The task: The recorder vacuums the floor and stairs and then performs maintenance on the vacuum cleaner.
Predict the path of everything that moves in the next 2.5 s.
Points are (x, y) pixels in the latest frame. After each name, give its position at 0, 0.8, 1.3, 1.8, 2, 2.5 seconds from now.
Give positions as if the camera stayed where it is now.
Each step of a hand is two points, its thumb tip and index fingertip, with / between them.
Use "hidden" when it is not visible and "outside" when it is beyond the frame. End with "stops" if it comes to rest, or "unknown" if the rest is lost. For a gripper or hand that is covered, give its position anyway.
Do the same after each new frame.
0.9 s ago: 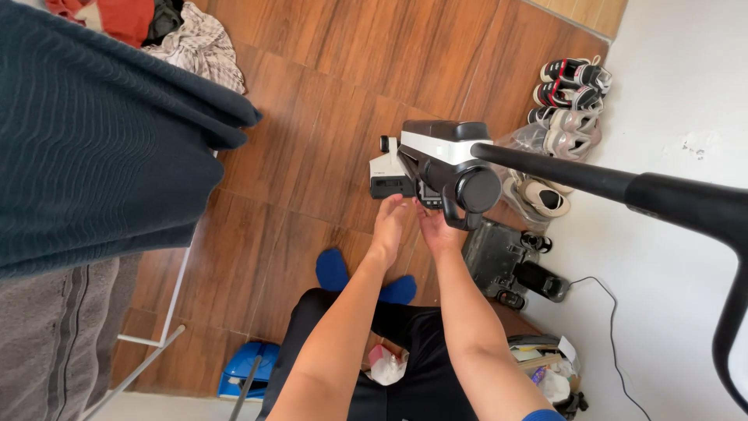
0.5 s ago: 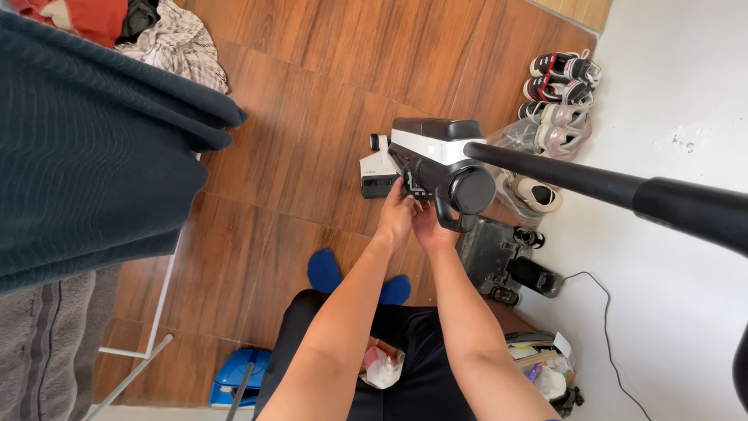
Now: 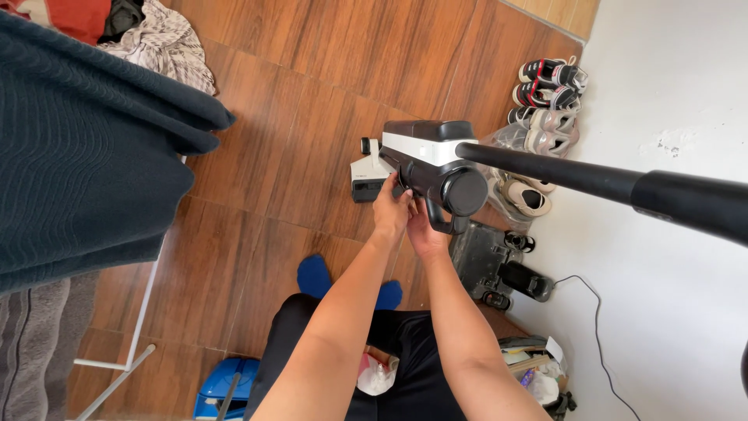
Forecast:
left hand: (409, 194)/(397, 174) (409, 193)/(399, 173) (407, 200)/(399, 165) (416, 200)/(416, 136) stops
right hand: (428, 197)/(422, 188) (422, 197)/(419, 192) (418, 192)/(416, 185) (429, 193)/(427, 186) (433, 192)/(427, 188) (444, 183)/(439, 176)

